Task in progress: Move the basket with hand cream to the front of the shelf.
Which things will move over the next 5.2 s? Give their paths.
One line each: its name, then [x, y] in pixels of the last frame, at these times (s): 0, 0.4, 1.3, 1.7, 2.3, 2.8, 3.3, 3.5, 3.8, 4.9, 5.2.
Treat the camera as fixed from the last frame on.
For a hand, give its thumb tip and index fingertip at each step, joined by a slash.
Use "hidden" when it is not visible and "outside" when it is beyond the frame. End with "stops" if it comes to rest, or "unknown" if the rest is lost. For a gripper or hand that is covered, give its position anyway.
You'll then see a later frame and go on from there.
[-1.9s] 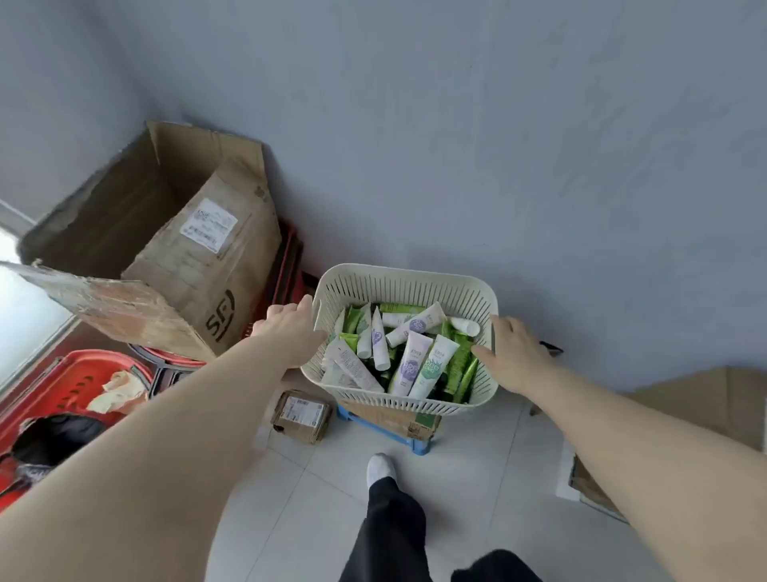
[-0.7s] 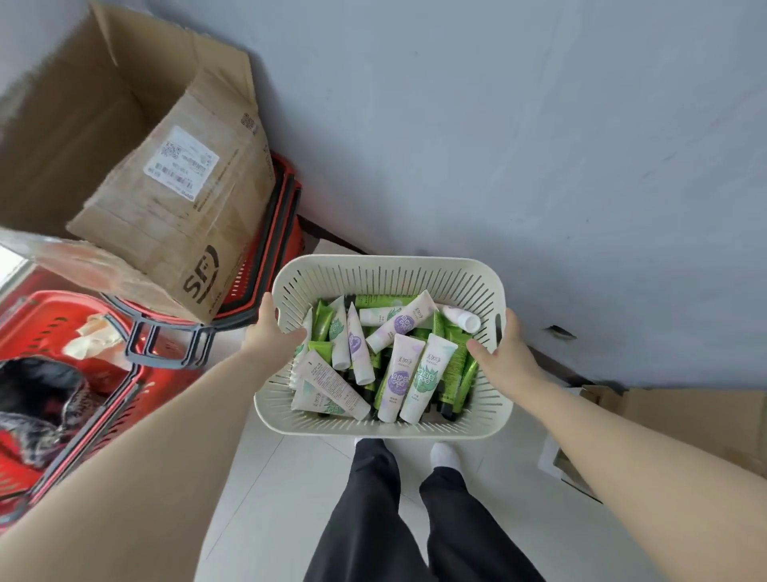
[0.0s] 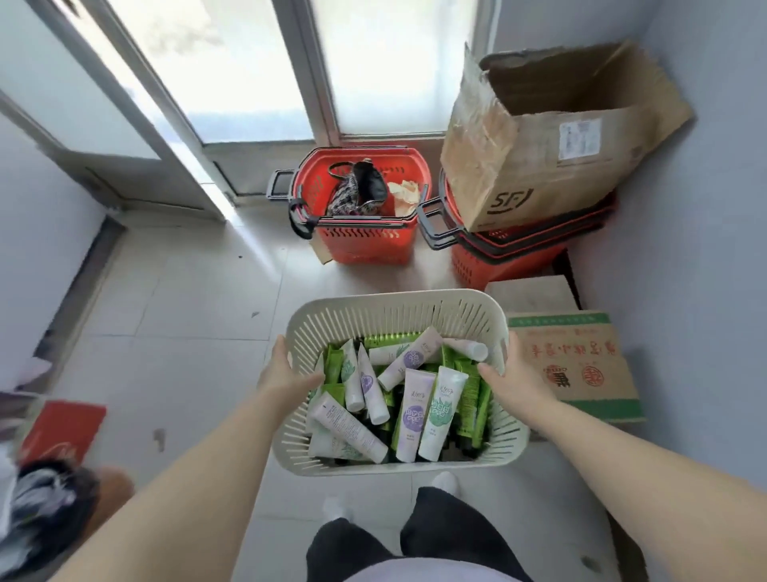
white slotted plastic basket: [399, 382] [219, 509] outside outside outside outside outside outside outside outside outside
left hand: [325, 375]/[280, 334] [118, 572]/[54, 543] outside outside outside outside outside outside outside outside outside
right hand: [480, 364]/[501, 333] [279, 437]/[301, 382] outside outside outside outside outside outside outside outside outside

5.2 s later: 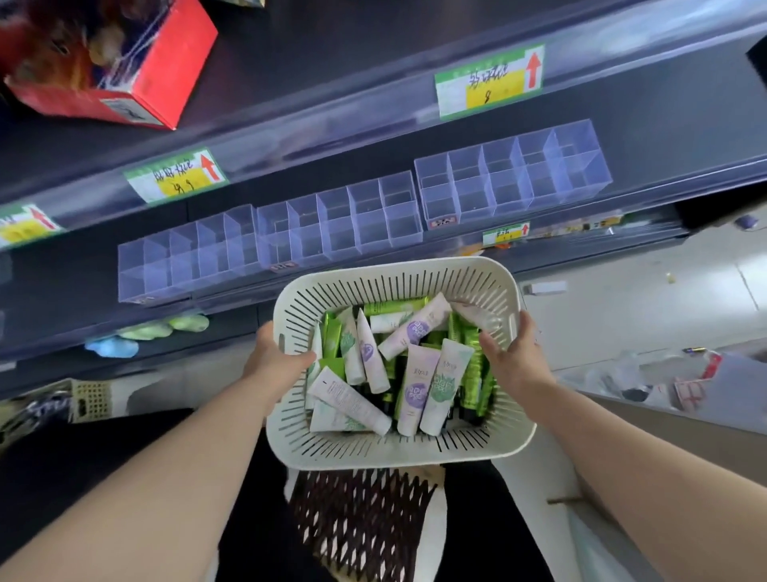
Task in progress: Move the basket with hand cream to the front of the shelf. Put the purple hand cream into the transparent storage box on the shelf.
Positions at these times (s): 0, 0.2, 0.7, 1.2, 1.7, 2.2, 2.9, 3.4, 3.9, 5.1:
white slotted plastic basket: [399, 364] [391, 363] [363, 377] [362, 356] stops
transparent divided storage box: [188, 254] [188, 254] [188, 254] [188, 254] [188, 254] [188, 254] [188, 254] [190, 262] [193, 264] [233, 261]
transparent divided storage box: [338, 221] [338, 221] [338, 221] [338, 221] [338, 221] [338, 221] [338, 221] [346, 224] [350, 224] [388, 217]
left hand: [311, 353]/[281, 326] [311, 343]/[287, 313] [289, 362]/[268, 343] [297, 346]/[276, 329] [299, 349]/[278, 337] [319, 335]/[320, 328] [303, 318]/[302, 301] [230, 267]/[193, 246] [232, 285]/[219, 261] [294, 300]/[291, 274]
right hand: [483, 331]/[518, 308] [474, 344]/[513, 325] [431, 346]/[461, 330] [415, 330]/[442, 315] [413, 334]/[437, 312] [378, 328]/[374, 315] [344, 316]/[345, 292] [304, 276]/[300, 241] [305, 282]/[295, 246] [344, 303]/[341, 274]

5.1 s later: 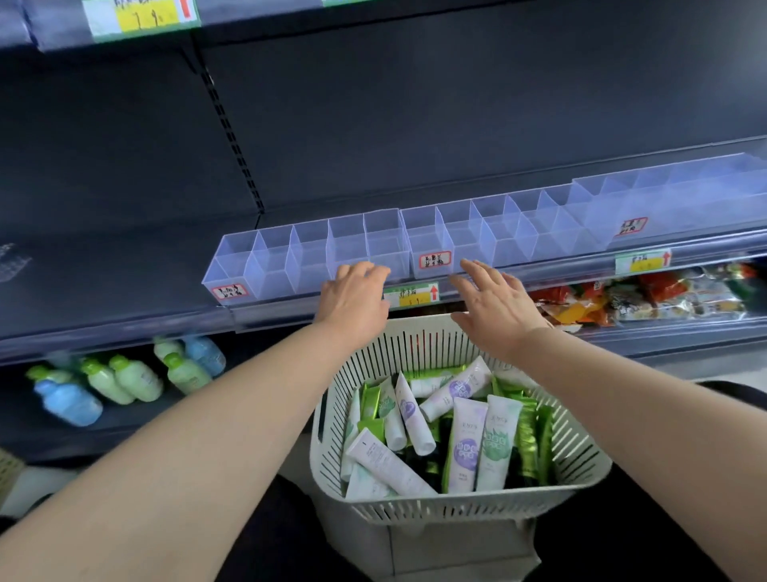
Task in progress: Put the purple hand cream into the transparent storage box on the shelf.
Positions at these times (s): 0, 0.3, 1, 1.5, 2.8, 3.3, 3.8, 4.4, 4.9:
purple hand cream tube: [466, 446] [466, 446] [472, 434] [509, 368] [405, 233] [375, 192] [382, 212] stops
purple hand cream tube: [455, 390] [455, 390] [455, 390] [472, 378] [340, 236] [332, 183] [340, 214] stops
left hand: [383, 293]/[386, 262] [391, 361]/[396, 345] [415, 381]/[420, 371] [465, 383]/[460, 378] [331, 222]/[321, 215] [317, 171]/[319, 151] [325, 195]/[333, 175] [316, 182]/[338, 147] [385, 295]/[400, 270]
right hand: [450, 309]/[449, 270] [475, 378]/[469, 359] [468, 400]/[469, 390] [507, 335]/[504, 333] [414, 189]/[398, 183] [382, 155]/[371, 154] [380, 175]/[370, 162] [378, 172]/[374, 151] [440, 299]/[435, 289]

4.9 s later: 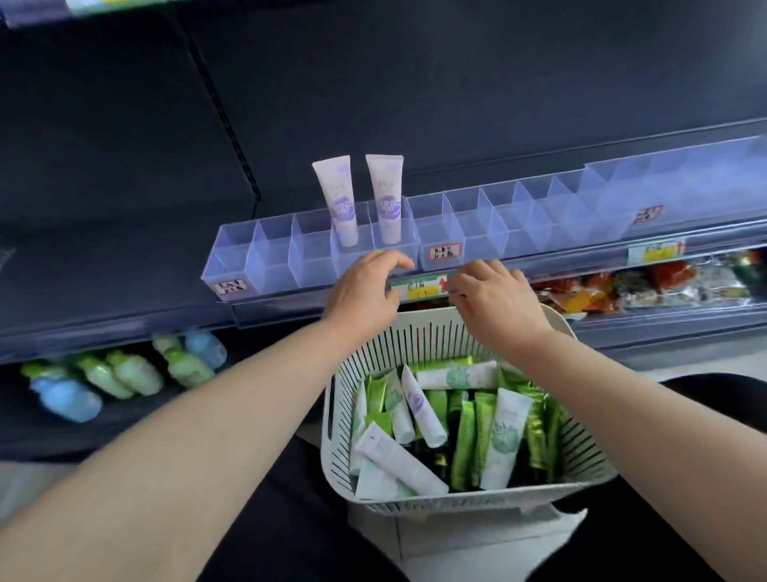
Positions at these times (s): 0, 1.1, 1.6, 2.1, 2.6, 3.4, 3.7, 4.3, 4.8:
purple hand cream tube: [422, 407] [422, 407] [431, 416] [453, 424] [456, 426] [426, 344] [361, 246] [290, 189] [310, 210]
purple hand cream tube: [400, 460] [400, 460] [400, 460] [412, 467] [415, 459] [366, 320] [268, 231] [234, 190] [264, 206]
left hand: [395, 290]/[411, 265] [387, 381]/[398, 361] [380, 385]/[392, 379] [372, 456]/[383, 430] [382, 423]/[380, 432] [344, 284]/[355, 281] [238, 196]/[258, 205] [201, 160]/[215, 160] [242, 167]/[251, 170]
right hand: [452, 294]/[446, 283] [434, 384]/[429, 367] [421, 395]/[423, 359] [445, 397]/[446, 388] [452, 387]/[444, 382] [439, 311]/[431, 305] [371, 202]/[356, 203] [283, 139]/[279, 133] [309, 168]/[298, 158]

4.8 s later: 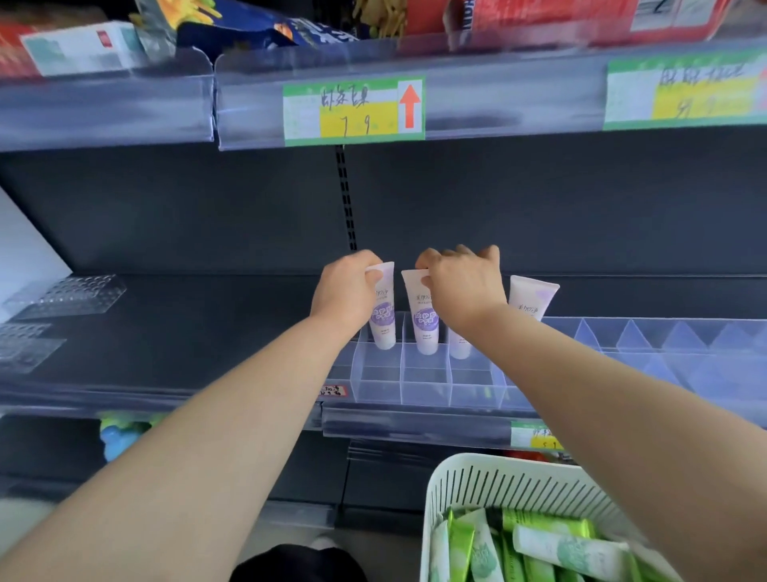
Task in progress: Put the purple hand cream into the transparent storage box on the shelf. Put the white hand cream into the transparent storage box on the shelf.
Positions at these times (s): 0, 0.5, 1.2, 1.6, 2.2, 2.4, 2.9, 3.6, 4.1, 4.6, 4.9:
white hand cream tube with green print: outside outside outside outside outside outside outside outside outside [511, 432] [415, 346]
white hand cream tube with green print: outside outside outside outside outside outside outside outside outside [401, 393] [328, 317]
left hand: [370, 267]/[378, 269] [363, 274]/[381, 248] [461, 376]/[474, 349] [542, 522]/[551, 496] [479, 545]/[492, 523] outside/[504, 575] outside outside [491, 512]/[497, 522] [350, 344]/[358, 350] [275, 283]/[287, 279]
right hand: [439, 275]/[428, 262] [444, 276]/[429, 248] [552, 420]/[527, 381] [650, 569]/[623, 532] outside outside outside outside/[579, 573] [601, 541]/[577, 516] [524, 377]/[489, 352] [438, 300]/[403, 285]

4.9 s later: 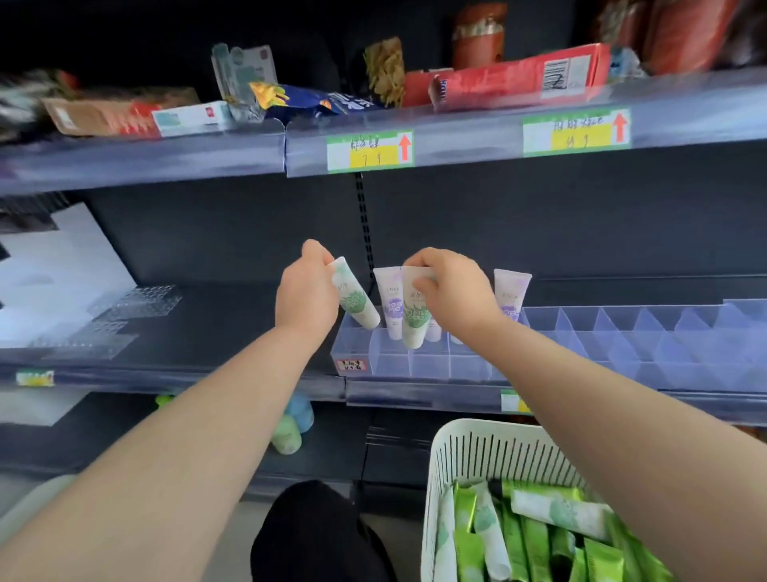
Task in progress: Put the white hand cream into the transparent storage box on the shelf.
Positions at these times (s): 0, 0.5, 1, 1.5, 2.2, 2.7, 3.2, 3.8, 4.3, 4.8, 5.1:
white hand cream tube with green print: [415, 308] [392, 306] [384, 300] [400, 300] [505, 308] [507, 332] [508, 331] [508, 323] stops
white hand cream tube with green print: [352, 294] [356, 300] [352, 286] [350, 312] [458, 299] [469, 326] [474, 327] [467, 322] stops
white hand cream tube with green print: [561, 511] [561, 511] [561, 511] [561, 511] [561, 511] [561, 511] [561, 511] [561, 511] [561, 511] [555, 511] [551, 489]
left hand: [315, 269]/[323, 267] [335, 276]/[344, 271] [325, 261]/[335, 250] [331, 279]/[338, 271] [438, 256]/[450, 251] [455, 288]/[466, 282] [462, 292]/[480, 272] [509, 437]/[539, 427] [499, 493]/[528, 491] [470, 492]/[487, 488] [486, 507]/[482, 510]
right hand: [431, 278]/[407, 269] [404, 279]/[388, 272] [393, 272]/[381, 262] [412, 271]/[399, 260] [513, 275]/[499, 264] [519, 305]/[501, 280] [524, 310]/[510, 274] [600, 458]/[576, 428] [614, 519]/[584, 490] [603, 514]/[590, 499] [567, 479]/[571, 474]

